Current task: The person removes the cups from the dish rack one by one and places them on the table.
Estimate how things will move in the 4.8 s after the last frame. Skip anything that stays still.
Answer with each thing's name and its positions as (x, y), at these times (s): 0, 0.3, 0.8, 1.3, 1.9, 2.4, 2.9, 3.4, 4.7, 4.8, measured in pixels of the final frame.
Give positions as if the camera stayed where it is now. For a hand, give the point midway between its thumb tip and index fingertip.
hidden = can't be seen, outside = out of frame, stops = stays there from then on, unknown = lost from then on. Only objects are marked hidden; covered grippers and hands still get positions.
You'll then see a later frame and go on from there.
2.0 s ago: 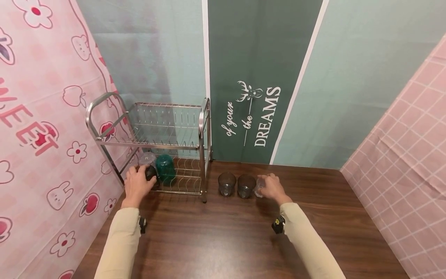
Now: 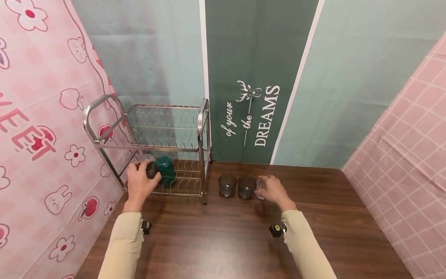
tall dark gray cup: (151, 172) (153, 172) (159, 175) (167, 181) (176, 189) (184, 195) (191, 197) (197, 199) (206, 202) (206, 202)
left hand: (156, 169) (158, 169) (162, 172) (167, 175) (172, 181) (177, 187) (182, 192) (186, 195) stops
right hand: (263, 186) (262, 187) (256, 190) (249, 192) (237, 197) (230, 200) (224, 202) (221, 201) stops

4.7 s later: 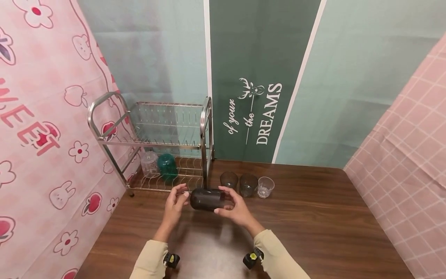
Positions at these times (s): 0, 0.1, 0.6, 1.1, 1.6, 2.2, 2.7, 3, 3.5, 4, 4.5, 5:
tall dark gray cup: (208, 200) (208, 200) (218, 202) (225, 200) (227, 199) stops
left hand: (189, 190) (189, 191) (187, 183) (180, 176) (177, 172) (173, 166) (172, 163) (172, 163) (170, 161) (169, 160) (173, 155) (172, 161)
right hand: (220, 201) (220, 202) (228, 201) (231, 198) (231, 196) (229, 194) (227, 194) stops

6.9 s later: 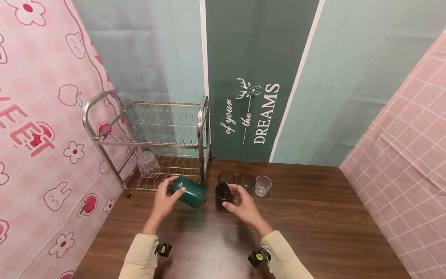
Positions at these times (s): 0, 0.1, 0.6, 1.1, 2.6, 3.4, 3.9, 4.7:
teal cup: (189, 191) (190, 192) (201, 197) (209, 198) (225, 200) (235, 202) (242, 204) (245, 202)
left hand: (183, 184) (184, 185) (192, 193) (201, 195) (187, 185) (173, 178) (168, 177) (161, 170)
right hand: (230, 197) (230, 196) (233, 197) (228, 198) (238, 198) (247, 197) stops

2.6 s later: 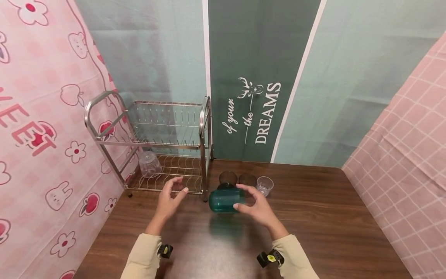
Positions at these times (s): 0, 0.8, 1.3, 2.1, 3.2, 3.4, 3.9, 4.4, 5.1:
teal cup: (226, 200) (237, 202) (244, 205) stops
left hand: (188, 185) (175, 178) (169, 177) (162, 170) (154, 160) (154, 160) (154, 159) (152, 159) (148, 159)
right hand: (240, 198) (249, 198) (251, 199) (249, 198) (245, 200) (245, 199) stops

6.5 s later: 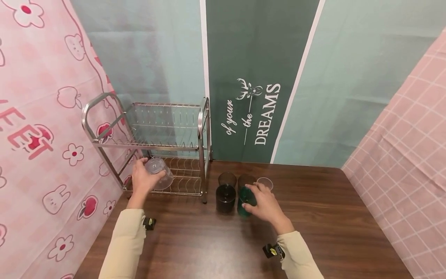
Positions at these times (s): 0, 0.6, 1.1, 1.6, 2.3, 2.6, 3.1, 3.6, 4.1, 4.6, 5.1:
tall clear plastic cup: (160, 174) (165, 180) (173, 186) (184, 191) (198, 197) (206, 200) (216, 204) (218, 204) (224, 200) (237, 197) (250, 196)
left hand: (156, 167) (164, 173) (173, 180) (181, 185) (192, 192) (199, 195) (208, 201) (211, 202) (213, 198) (219, 201) (229, 204)
right hand: (249, 196) (243, 205) (239, 207) (237, 207) (234, 207) (234, 206) (234, 204) (232, 205) (239, 201) (252, 196) (262, 195)

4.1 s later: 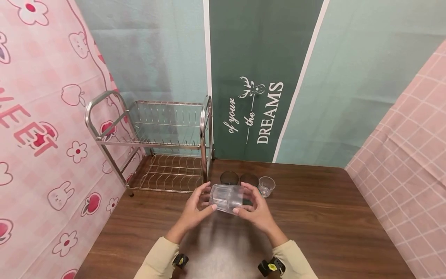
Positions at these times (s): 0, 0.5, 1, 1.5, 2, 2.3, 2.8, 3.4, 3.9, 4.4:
tall clear plastic cup: (226, 198) (240, 194) (253, 194) (263, 192) (273, 193) (277, 194) (277, 197) (272, 200) (269, 201) (267, 201)
left hand: (216, 195) (221, 198) (232, 202) (241, 205) (249, 211) (254, 215) (260, 220) (257, 221) (254, 221) (252, 221)
right hand: (242, 199) (255, 194) (265, 193) (273, 190) (282, 189) (285, 190) (284, 193) (276, 194) (272, 197) (271, 198)

